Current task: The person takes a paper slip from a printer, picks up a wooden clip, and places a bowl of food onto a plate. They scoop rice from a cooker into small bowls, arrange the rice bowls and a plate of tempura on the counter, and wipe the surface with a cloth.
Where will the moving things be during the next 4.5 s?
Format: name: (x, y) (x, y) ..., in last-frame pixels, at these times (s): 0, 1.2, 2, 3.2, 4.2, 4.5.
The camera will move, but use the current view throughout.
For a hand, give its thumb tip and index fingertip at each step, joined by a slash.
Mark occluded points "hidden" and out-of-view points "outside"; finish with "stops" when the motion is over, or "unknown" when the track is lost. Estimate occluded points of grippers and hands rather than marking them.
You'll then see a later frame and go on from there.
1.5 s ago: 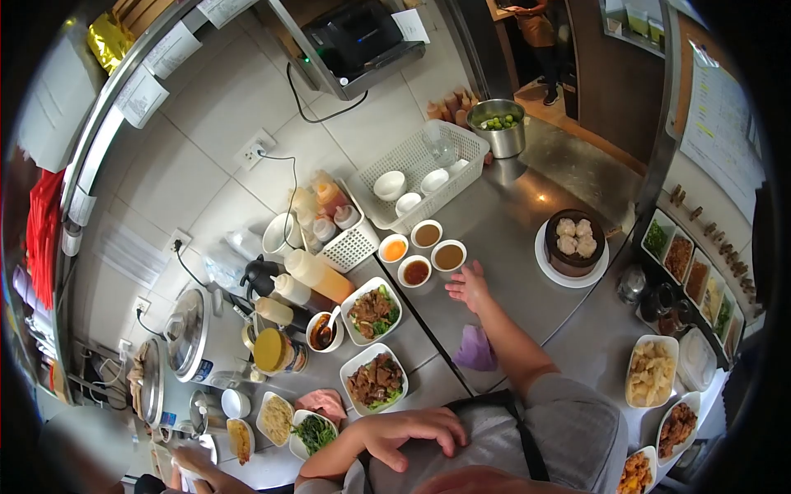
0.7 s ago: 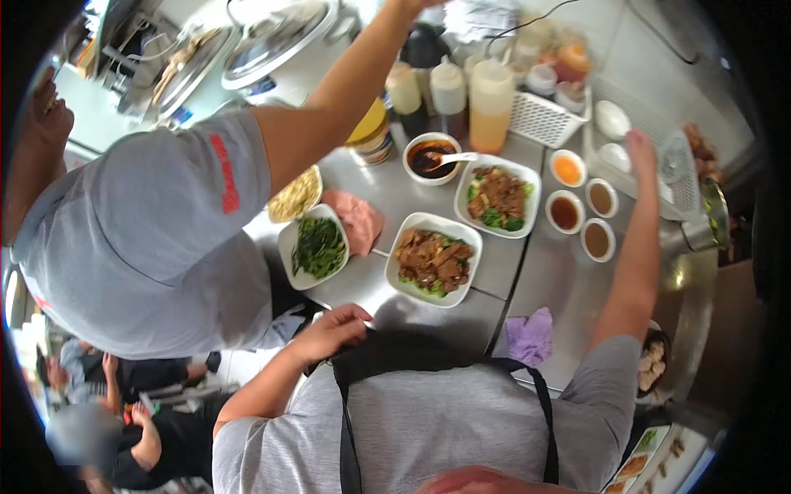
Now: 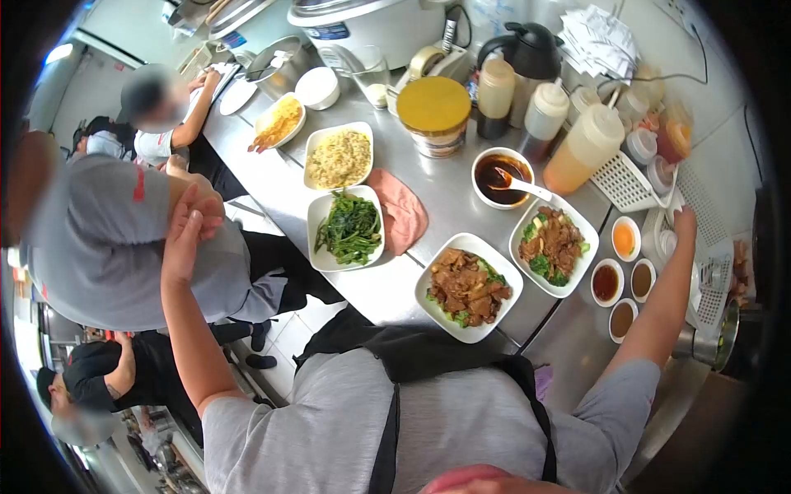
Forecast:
cream rice bowl: (675, 210) (203, 144) (222, 121) (217, 109) (191, 47) (196, 21)
large steel rice cooker lid: (241, 12) (241, 12) (245, 10) outside (224, 1) (224, 1)
white plastic rice paddle: hidden (283, 57) (283, 57) (283, 57) (247, 50) outside
left hand: (198, 211)/(199, 188) (205, 148)/(219, 146) (215, 122)/(227, 115) (210, 107)/(226, 102) (180, 51)/(193, 43) (188, 24)/(200, 17)
right hand: (676, 210)/(682, 206) (207, 148)/(205, 137) outside outside (243, 48)/(249, 43) outside

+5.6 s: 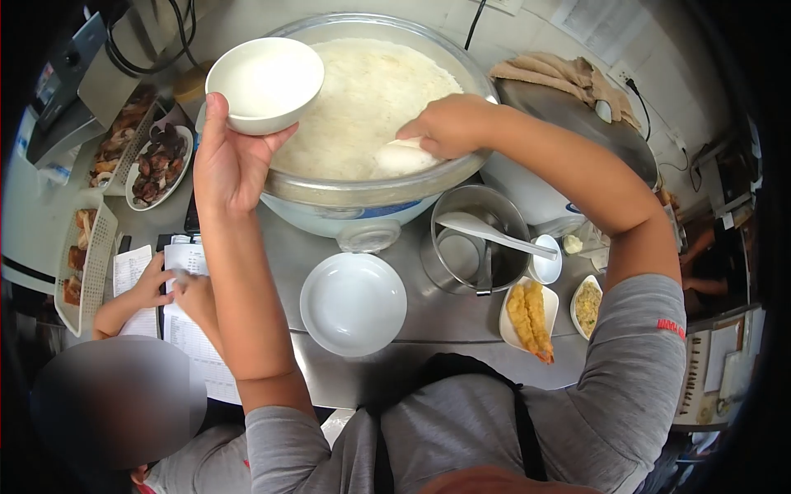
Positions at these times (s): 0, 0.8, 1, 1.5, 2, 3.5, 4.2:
cream rice bowl: (265, 85) (309, 83) (283, 78) (273, 91) (246, 102) (255, 100) (315, 115)
white plastic rice paddle: (410, 153) (370, 61) (380, 77) (344, 159) (380, 109) (383, 93) (320, 69)
left hand: (213, 90)/(246, 74) (291, 67)/(282, 73) (260, 66)/(255, 69) (238, 86)/(253, 77) (215, 100)/(224, 84) (218, 99)/(227, 86) (271, 106)/(279, 91)
right hand: (431, 138)/(404, 137) (401, 77)/(383, 58) (376, 83)/(357, 76) (380, 146)/(350, 140) (411, 109)/(386, 93) (408, 99)/(386, 88) (411, 89)/(359, 61)

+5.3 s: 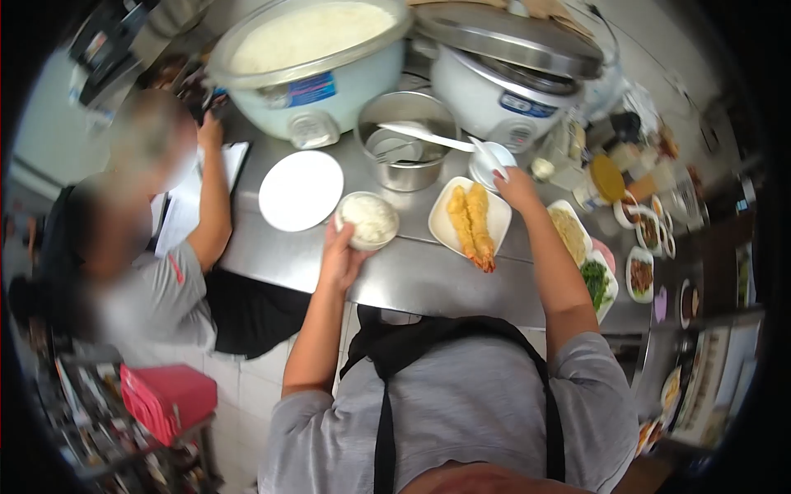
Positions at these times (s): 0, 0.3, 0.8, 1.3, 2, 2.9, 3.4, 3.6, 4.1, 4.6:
white rice bowl: (492, 164) (494, 163) (507, 160) (242, 91) (187, 48) (203, 46) (201, 40) (183, 51) (199, 51) (226, 40)
white plastic rice paddle: (488, 158) (477, 170) (523, 142) (275, 113) hidden (287, 21) (261, 14) (252, 28) (277, 66) (271, 7)
left hand: (349, 221)/(351, 208) (355, 216)/(357, 211) (340, 215)/(321, 212) (196, 92)/(252, 71) (149, 78)/(180, 42) (178, 43)/(193, 42) (165, 43)/(194, 33) (148, 59)/(177, 44) (163, 56)/(193, 44) (194, 36)/(220, 31)
right hand: (497, 182)/(499, 177) (493, 190)/(497, 186) (527, 164)/(529, 161) (274, 82)/(261, 66) (259, 34)/(257, 33) (297, 22)/(302, 23) (275, 13)/(276, 11) (267, 27)/(267, 26) (285, 63)/(287, 63) (270, 13)/(272, 11)

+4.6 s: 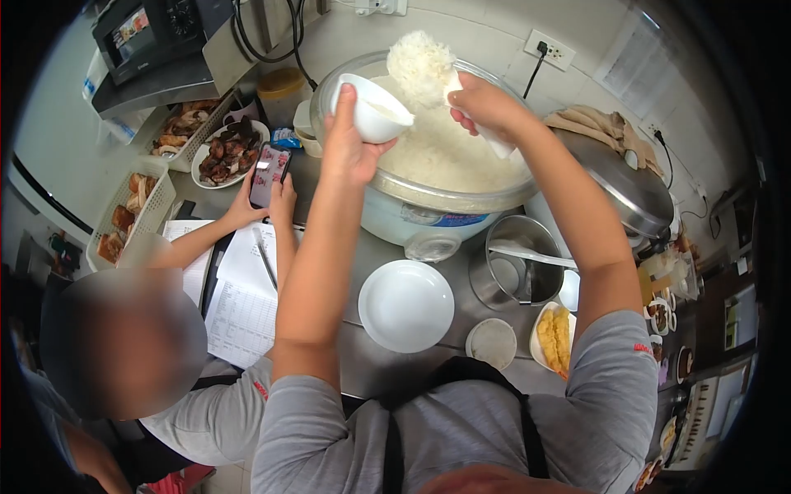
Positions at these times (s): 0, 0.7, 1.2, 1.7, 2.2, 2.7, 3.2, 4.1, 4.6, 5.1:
white rice bowl: (372, 109) (359, 104) (374, 106) (378, 109) (398, 101) (376, 98) (389, 103) (431, 94) (417, 88) (415, 105)
white plastic rice paddle: (451, 93) (446, 145) (442, 177) (451, 93) (423, 79) (434, 177) (457, 76) (473, 84) (478, 140) (467, 48)
left hand: (340, 85)/(363, 89) (331, 84)/(354, 88) (348, 87)/(365, 90) (358, 87)/(370, 92) (365, 76)/(389, 82) (340, 77)/(365, 80) (350, 79)/(381, 84) (408, 85)/(421, 75) (403, 85)/(397, 71) (393, 114)/(404, 82)
right hand: (453, 103)/(447, 97) (438, 132)/(423, 124) (456, 178)/(439, 170) (470, 107)/(456, 90) (464, 119)/(446, 87) (460, 168)/(429, 158) (486, 99)/(467, 72) (492, 111)/(485, 75) (486, 141)/(478, 114) (500, 99)/(479, 57)

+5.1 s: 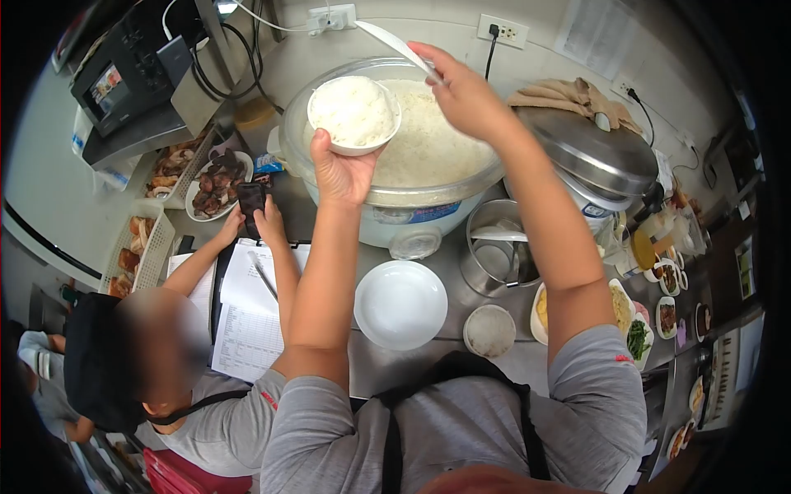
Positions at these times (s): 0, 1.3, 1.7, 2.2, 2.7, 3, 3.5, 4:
cream rice bowl: (489, 331) (489, 331) (494, 327) (609, 355) (688, 389) (700, 365) (700, 347) (705, 345)
white rice bowl: (353, 115) (419, 298) (427, 328) (537, 368) (645, 360) (664, 340) (678, 317) (684, 315)
white plastic rice paddle: (402, 49) (513, 249) (513, 249) (513, 249) (513, 249) hidden hidden hidden
left hand: (328, 129)/(345, 95) (410, 313)/(433, 279) (423, 331)/(452, 317) (558, 383)/(576, 350) (675, 360)/(675, 358) (691, 339)/(688, 339) (702, 311)/(697, 312) (706, 308)/(701, 309)
right hand: (435, 91)/(407, 56) (540, 304)/(532, 305) (519, 321)/(497, 323) (621, 350)/(600, 349) (684, 394)/(678, 388) (694, 373)/(688, 369) (695, 350)/(688, 352) (700, 336)/(699, 337)

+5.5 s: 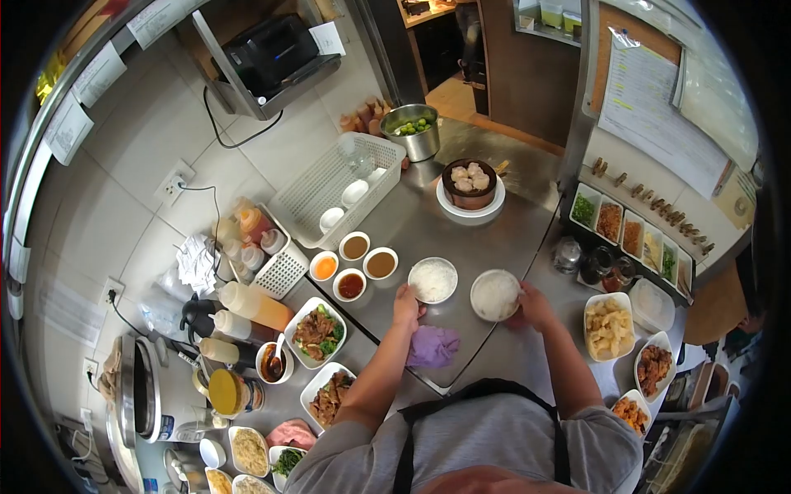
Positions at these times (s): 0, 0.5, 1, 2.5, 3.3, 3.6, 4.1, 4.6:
cream rice bowl: (496, 295) (471, 245) (463, 249) stops
square white plate of shrimp tempura: (219, 482) (219, 482) (219, 482) (208, 485) (481, 370) (511, 346) (501, 333) (505, 293)
left hand: (410, 285)/(415, 284) (415, 287)/(419, 286) (259, 441)/(248, 433) outside (435, 363)/(421, 349) (476, 321)/(460, 325) (448, 312)/(444, 315) (439, 356)/(435, 347)
right hand: (518, 300)/(515, 281) (492, 251)/(493, 241) (511, 248)/(508, 251) (218, 472)/(216, 472) (531, 363)/(517, 357) (553, 341)/(540, 335) (541, 331)/(531, 329) (522, 316)/(522, 309)

